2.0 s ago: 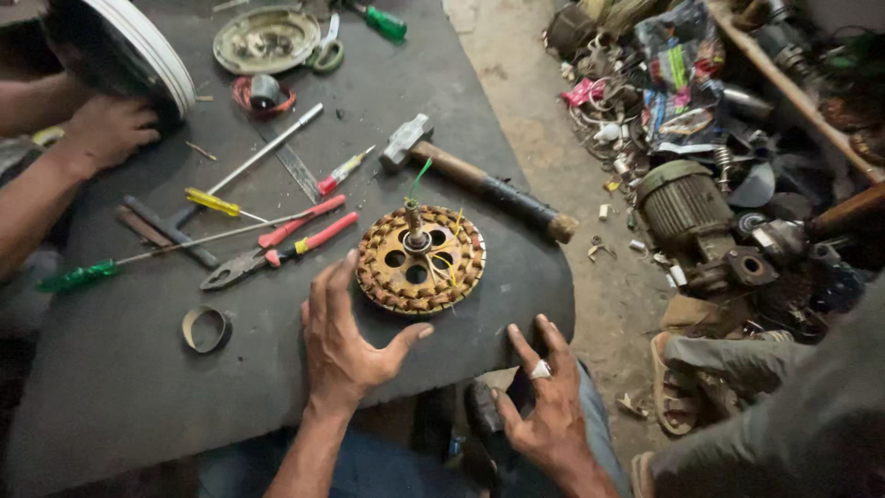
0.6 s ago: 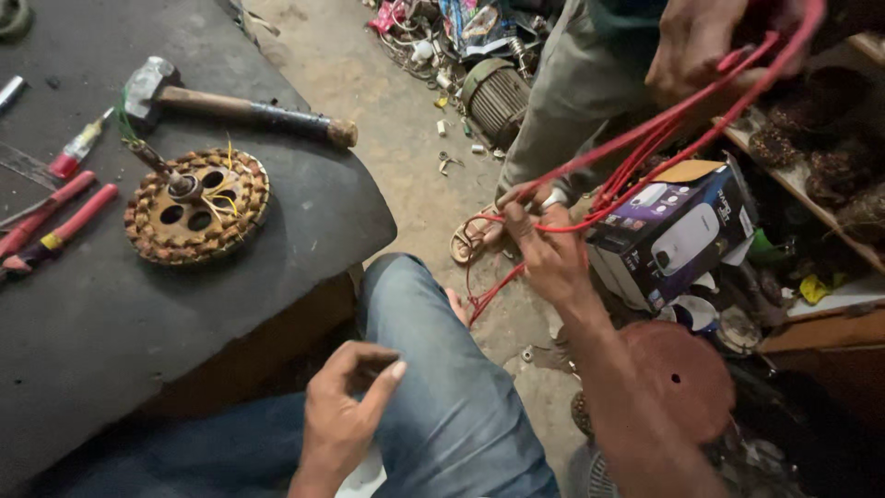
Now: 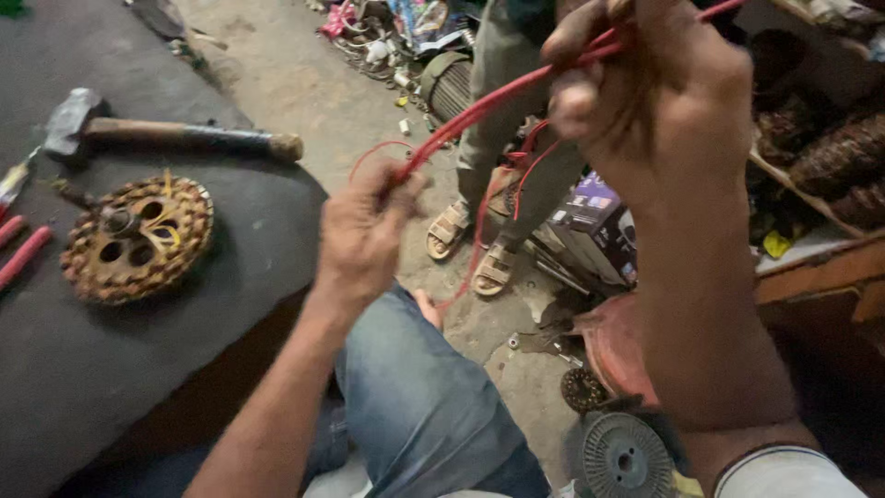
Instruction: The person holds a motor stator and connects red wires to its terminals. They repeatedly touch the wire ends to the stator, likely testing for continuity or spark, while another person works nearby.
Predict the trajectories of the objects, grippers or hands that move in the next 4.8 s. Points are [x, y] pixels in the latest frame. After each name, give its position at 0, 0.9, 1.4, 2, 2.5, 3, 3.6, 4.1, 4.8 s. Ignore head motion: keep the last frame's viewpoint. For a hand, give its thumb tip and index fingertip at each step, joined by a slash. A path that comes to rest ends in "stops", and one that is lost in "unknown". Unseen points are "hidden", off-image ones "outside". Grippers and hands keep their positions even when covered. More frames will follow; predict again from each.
red test wires: [477, 111] [435, 293] [411, 203] [353, 163] [397, 215] [453, 232] [487, 277] [470, 262] [465, 267]
left hand: [419, 182]/[413, 162] [367, 140]/[388, 151] outside outside outside [464, 219]/[482, 229] [478, 287]/[501, 276] [462, 281]/[470, 293] [467, 275]/[444, 258]
right hand: outside/[621, 20] [518, 272]/[513, 261] [438, 300]/[422, 312] [470, 249]/[470, 253] [457, 279]/[457, 274] [484, 433]/[475, 426] [540, 154]/[510, 174] [475, 207]/[448, 208] [454, 262]/[443, 239]

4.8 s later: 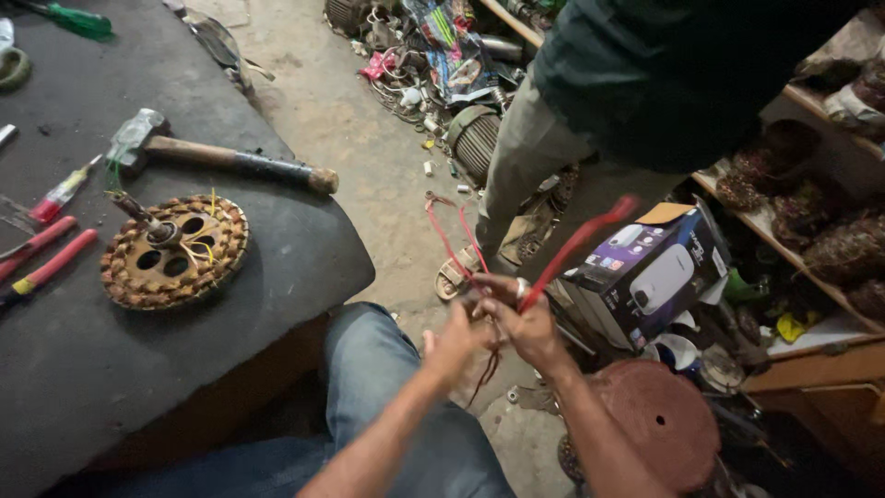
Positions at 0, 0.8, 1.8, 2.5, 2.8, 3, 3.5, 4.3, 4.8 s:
red test wires: [498, 311] [373, 288] [248, 449] [273, 458] [277, 457] [277, 456] [281, 453] [301, 444] [264, 420]
left hand: [499, 319]/[475, 299] [328, 264]/[343, 270] [190, 455]/[222, 439] [213, 473]/[245, 456] [219, 466]/[247, 452] [220, 465]/[249, 449] [226, 458]/[253, 446] [259, 432]/[284, 424] [288, 418]/[312, 409]
right hand: [488, 305]/[479, 280] [442, 201]/[430, 218] [337, 390]/[339, 372] [341, 367]/[344, 350] [340, 365]/[339, 351] [340, 366]/[340, 355] [332, 368]/[336, 356] [320, 341]/[333, 339] [316, 403]/[294, 399]

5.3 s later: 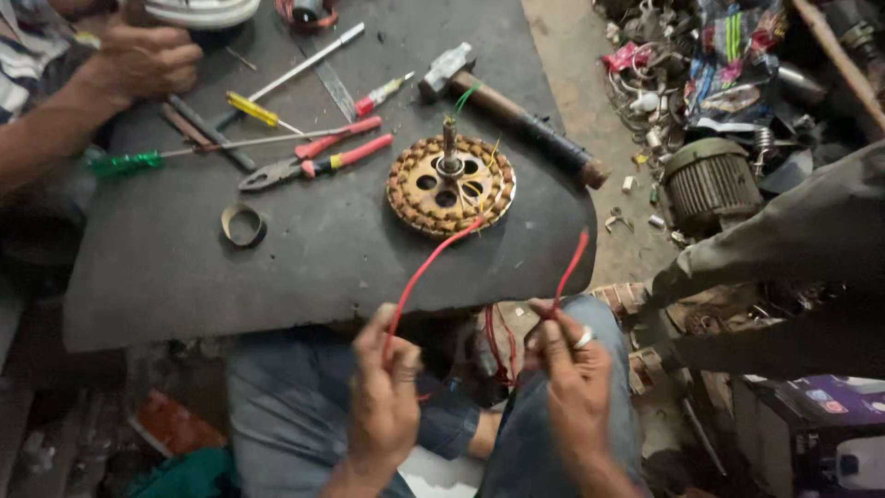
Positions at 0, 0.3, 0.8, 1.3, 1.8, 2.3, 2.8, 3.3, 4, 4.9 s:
red test wires: [477, 367] [455, 385] [457, 394] [446, 341] [446, 333] [467, 307] [465, 333] [434, 334] [434, 308] [453, 323]
copper-wound motor stator: [451, 185] [451, 185] [451, 185] [451, 185] [450, 185] [461, 204] [457, 220] stops
left hand: [406, 354]/[394, 317] [370, 332]/[373, 298] [363, 339]/[366, 308] [344, 266]/[347, 253] [398, 223]/[405, 211] [399, 264]/[410, 259] [396, 285]/[406, 279] [285, 337]/[276, 301] [321, 255]/[323, 240] [406, 308]/[405, 288]
right hand: [546, 330]/[533, 312] [537, 374]/[538, 342] [527, 363]/[527, 334] [580, 276]/[572, 269] [524, 206]/[518, 201] [531, 236]/[523, 229] [537, 273]/[538, 269] [573, 352]/[579, 325] [540, 322]/[543, 301] [531, 323]/[532, 301]

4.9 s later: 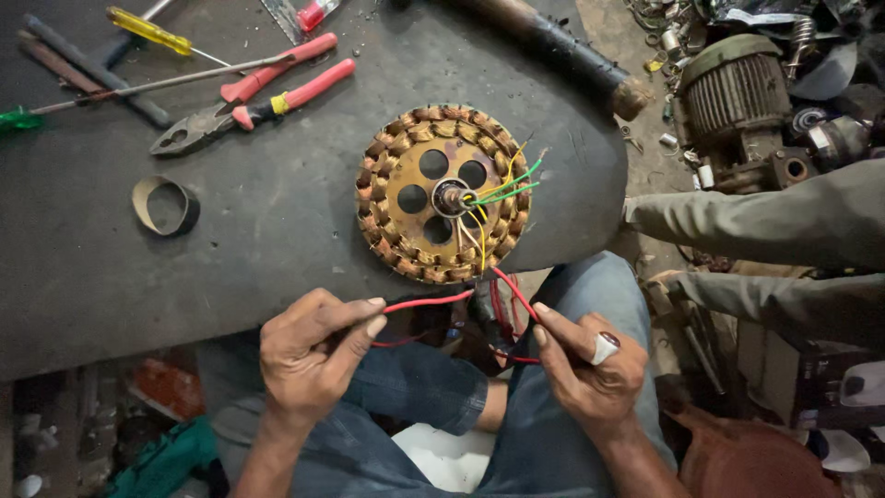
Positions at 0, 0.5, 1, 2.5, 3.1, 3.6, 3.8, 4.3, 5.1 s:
red test wires: [442, 339] [452, 339] [461, 335] [475, 387] [466, 372] [461, 291] [400, 295] [228, 271] [204, 286]
rusty flat metal blade: [62, 66] [62, 66] [62, 66] [62, 66] [62, 66] [62, 66] [62, 66] [62, 66] outside
left hand: [380, 322]/[376, 300] [387, 328]/[382, 308] [387, 329]/[385, 308] [406, 348]/[406, 323] [391, 340]/[396, 322] unknown
right hand: [541, 327]/[544, 304] [541, 327]/[546, 306] [550, 329]/[555, 306] [562, 319]/[563, 295] [558, 317]/[559, 294] [533, 286]/[534, 271] [447, 295]/[442, 276] [152, 97]/[160, 81] outside

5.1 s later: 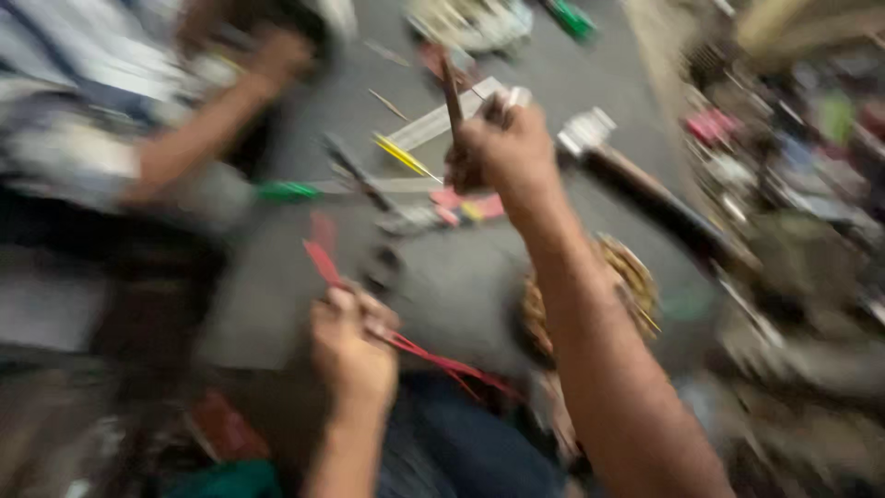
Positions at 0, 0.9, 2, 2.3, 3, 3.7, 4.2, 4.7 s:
red test wires: [401, 343] [524, 382] [532, 373] [530, 378] [527, 381] [521, 374] [548, 434] [615, 483]
rusty flat metal blade: [452, 104] hidden hidden hidden hidden hidden [619, 217] [619, 217]
left hand: [333, 293]/[351, 294] [485, 296]/[489, 287] [494, 289]/[495, 284] [493, 287]/[496, 283] [491, 290]/[494, 285] [487, 291]/[493, 284] [531, 409]/[535, 388] [565, 422]/[571, 409]
right hand: [468, 131]/[471, 134] [646, 355]/[646, 346] [651, 350]/[655, 348] [653, 351]/[659, 349] [649, 354]/[654, 353] [703, 313]/[704, 308] [630, 444]/[639, 421] [674, 443]/[675, 415]

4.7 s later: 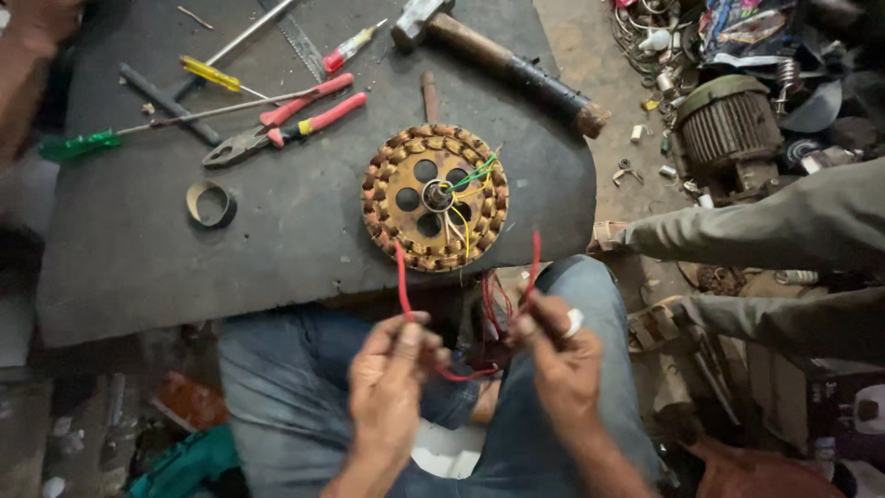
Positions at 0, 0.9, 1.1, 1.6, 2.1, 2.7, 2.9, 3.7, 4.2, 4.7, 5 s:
red test wires: [463, 376] [459, 376] [456, 378] [457, 379] [446, 387] [473, 391] [472, 390] [472, 390] [469, 389] [468, 390] [461, 383]
left hand: [408, 333]/[417, 319] [395, 315]/[401, 298] [395, 316]/[401, 299] [398, 315]/[403, 297] [416, 323]/[421, 309] [416, 324]/[421, 309] [414, 321]/[419, 305] [412, 323]/[418, 307] [407, 323]/[411, 307] [405, 323]/[412, 306] [393, 328]/[398, 309]
right hand: [517, 326]/[517, 300] [534, 315]/[528, 292] [535, 314]/[530, 290] [535, 315]/[529, 289] [551, 327]/[548, 301] [548, 324]/[548, 296] [553, 322]/[550, 294] [548, 320]/[547, 291] [544, 318]/[542, 290] [542, 316]/[539, 289] [534, 331]/[531, 302]

